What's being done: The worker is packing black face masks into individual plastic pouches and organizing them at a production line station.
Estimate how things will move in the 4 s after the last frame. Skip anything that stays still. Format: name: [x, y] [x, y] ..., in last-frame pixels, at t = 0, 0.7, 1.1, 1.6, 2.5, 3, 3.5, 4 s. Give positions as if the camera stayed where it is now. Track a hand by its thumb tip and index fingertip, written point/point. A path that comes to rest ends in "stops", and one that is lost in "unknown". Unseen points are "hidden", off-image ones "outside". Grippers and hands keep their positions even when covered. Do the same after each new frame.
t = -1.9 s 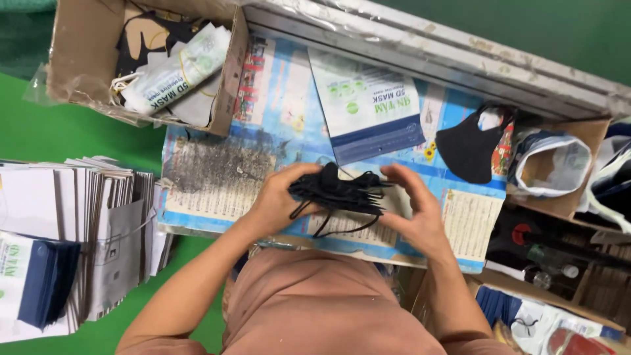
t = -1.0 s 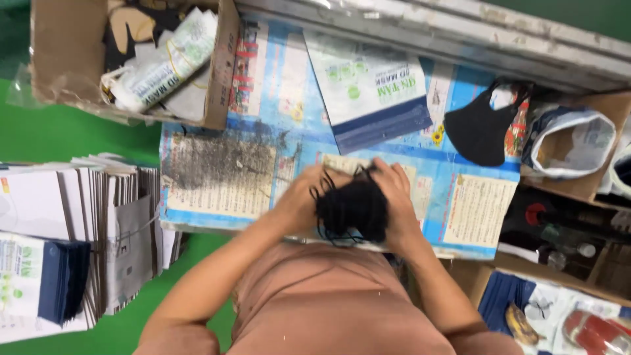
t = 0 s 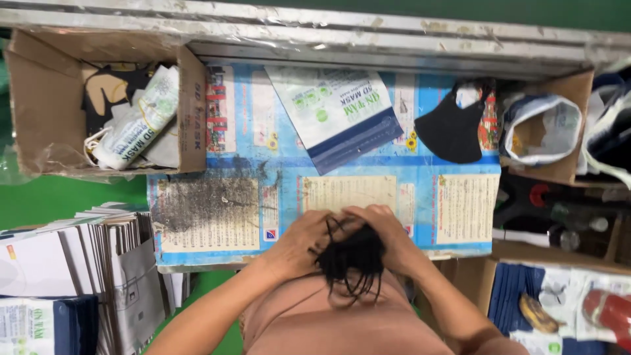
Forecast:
stack of black face masks: [351, 253] [365, 194] [368, 199] [374, 191] [430, 147] [419, 164] hidden hidden
white and blue mask pouch: [335, 116] [335, 116] [323, 112] [321, 111] [335, 103] [337, 136] [334, 193] [338, 245]
left hand: [338, 250]/[353, 219] [337, 153]/[339, 149] [341, 149]/[341, 145] [343, 142]/[342, 138] [354, 143]/[354, 140] [359, 178]/[357, 172] [367, 234]/[366, 223] [370, 247]/[370, 207]
right hand: [360, 244]/[347, 206] [371, 197]/[378, 171] [372, 193]/[377, 174] [381, 196]/[392, 168] [391, 167]/[395, 149] [377, 179]/[378, 160] [366, 218]/[369, 196] [378, 245]/[372, 237]

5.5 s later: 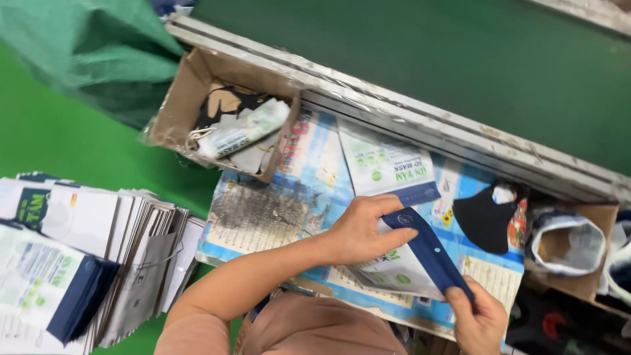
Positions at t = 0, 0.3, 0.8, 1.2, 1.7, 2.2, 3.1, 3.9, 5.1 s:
white and blue mask pouch: [409, 254] [403, 232] hidden hidden hidden hidden hidden hidden hidden
stack of black face masks: outside outside outside outside [608, 38] [374, 215] [382, 254] [369, 282] [425, 224]
left hand: [409, 232]/[406, 218] [392, 189]/[382, 169] [371, 203]/[371, 202] [337, 220]/[335, 216] [336, 215]/[334, 212] [348, 241]/[347, 222] [339, 268]/[357, 262] [359, 293]/[379, 264] [382, 204]/[380, 202]
right hand: [452, 289]/[451, 282] [517, 287]/[492, 296] [494, 195]/[495, 191] [445, 104]/[477, 66] [549, 89]/[565, 72] [386, 247]/[389, 220] [374, 288]/[381, 261] [372, 283]/[372, 248] [390, 239]/[388, 238]

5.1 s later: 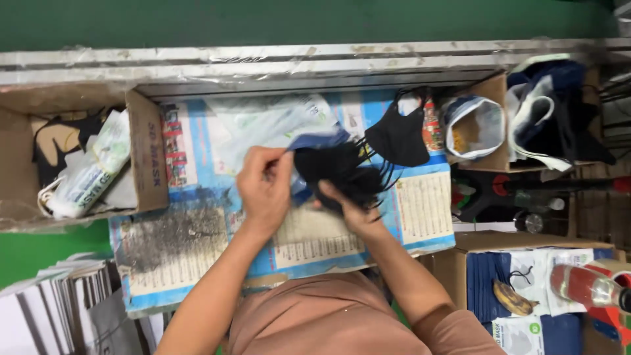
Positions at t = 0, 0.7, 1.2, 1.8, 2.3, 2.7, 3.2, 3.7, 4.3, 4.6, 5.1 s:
white and blue mask pouch: [276, 138] [302, 206] [310, 245] [311, 249] [308, 236] [278, 188] outside hidden hidden hidden hidden
stack of black face masks: hidden hidden hidden hidden outside outside outside [283, 29] [196, 227] [288, 212] [240, 208]
left hand: [294, 161]/[290, 160] [338, 246]/[337, 233] [336, 244]/[331, 205] [332, 239]/[325, 239] [304, 215]/[295, 218] [211, 159]/[215, 156] [137, 196]/[132, 187] [266, 176]/[228, 125] [280, 222]/[270, 182] [241, 222]/[249, 172] [276, 243]/[285, 205]
right hand: [325, 187]/[323, 184] [336, 236]/[333, 207] [342, 238]/[330, 218] [339, 245]/[337, 239] [344, 237]/[346, 237] [364, 174]/[358, 171] outside [356, 90]/[349, 56] [288, 221]/[287, 192] [310, 238]/[303, 210] [317, 227]/[315, 199]

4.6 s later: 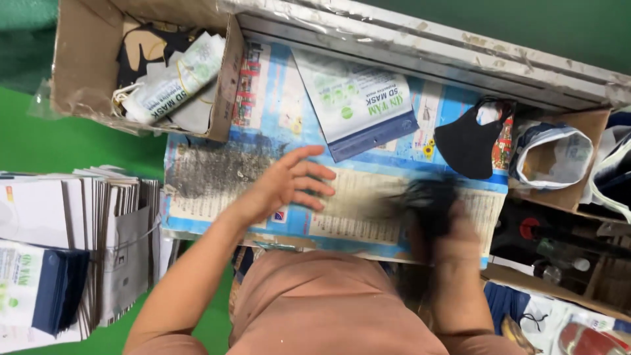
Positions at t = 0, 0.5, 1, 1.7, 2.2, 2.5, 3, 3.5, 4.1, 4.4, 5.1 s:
stack of black face masks: [431, 205] [375, 187] [385, 209] [463, 153] [409, 174] [413, 158] [420, 196] hidden hidden hidden hidden
white and blue mask pouch: [357, 104] [357, 104] [357, 104] [368, 99] [371, 90] [358, 90] [370, 120] [380, 171] [404, 231] [393, 232] [379, 218]
left hand: [306, 197]/[321, 151] [328, 227]/[345, 192] [342, 232]/[359, 212] [361, 143]/[371, 132] [377, 124]/[376, 120] [390, 139]/[385, 131] [407, 164]/[411, 157] [453, 223]/[454, 203] [403, 235]/[399, 225] [397, 229]/[401, 219] [367, 186]/[355, 183]
right hand: [363, 232]/[361, 202] [371, 223]/[379, 195] [362, 223]/[366, 201] [409, 188]/[410, 170] [404, 174]/[411, 154] [420, 141]/[421, 127] [423, 168]/[409, 156] unknown

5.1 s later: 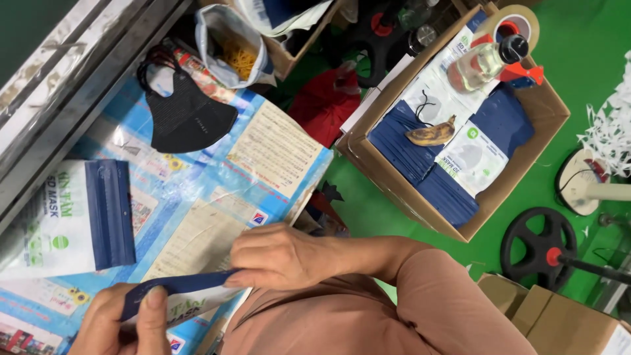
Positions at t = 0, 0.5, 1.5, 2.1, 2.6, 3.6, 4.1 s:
white and blue mask pouch: [185, 301] [186, 282] hidden hidden hidden hidden hidden
stack of black face masks: hidden hidden outside outside [67, 325] [159, 304] [149, 177]
white and blue mask pouch: [69, 217] [69, 217] [69, 217] [69, 217] [69, 217] [69, 217] [32, 224]
left hand: [150, 287]/[143, 293] [120, 274]/[118, 270] [113, 270]/[37, 282] [119, 263]/[51, 272] [139, 289]/[126, 275] [185, 275]/[157, 257] [100, 231]/[72, 220]
right hand: [235, 285]/[247, 271] [244, 266]/[265, 256] outside outside [175, 296]/[109, 246] [198, 258]/[161, 241] [177, 177]/[171, 177]

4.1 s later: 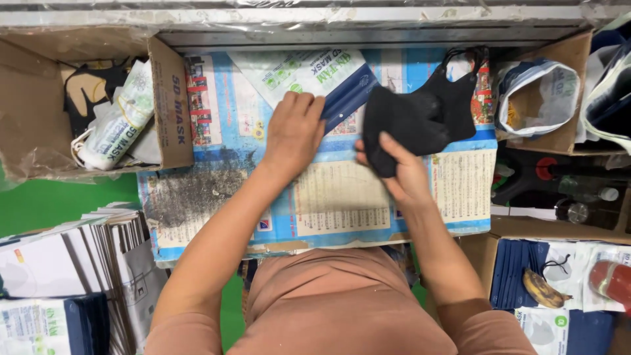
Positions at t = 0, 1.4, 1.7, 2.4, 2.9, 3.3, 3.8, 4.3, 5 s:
stack of black face masks: [404, 126] [369, 160] hidden hidden hidden hidden hidden hidden hidden
white and blue mask pouch: [308, 84] [282, 142] [310, 203] [354, 216] [347, 217] [340, 170] outside hidden hidden
stack of black face masks: hidden hidden hidden hidden outside outside outside outside [301, 165]
left hand: [322, 124]/[323, 103] [324, 179]/[320, 170] [343, 231]/[340, 212] [358, 206]/[355, 195] [360, 200]/[354, 195] [319, 150]/[313, 148] [22, 122]/[30, 128] [198, 175]/[190, 172] [305, 173]/[292, 146]
right hand: [384, 137]/[373, 132] [336, 173]/[335, 158] [338, 212]/[340, 190] [382, 201]/[380, 182] [367, 198]/[370, 191] [393, 187]/[390, 180] [409, 58]/[411, 42] outside [334, 188]/[331, 127]

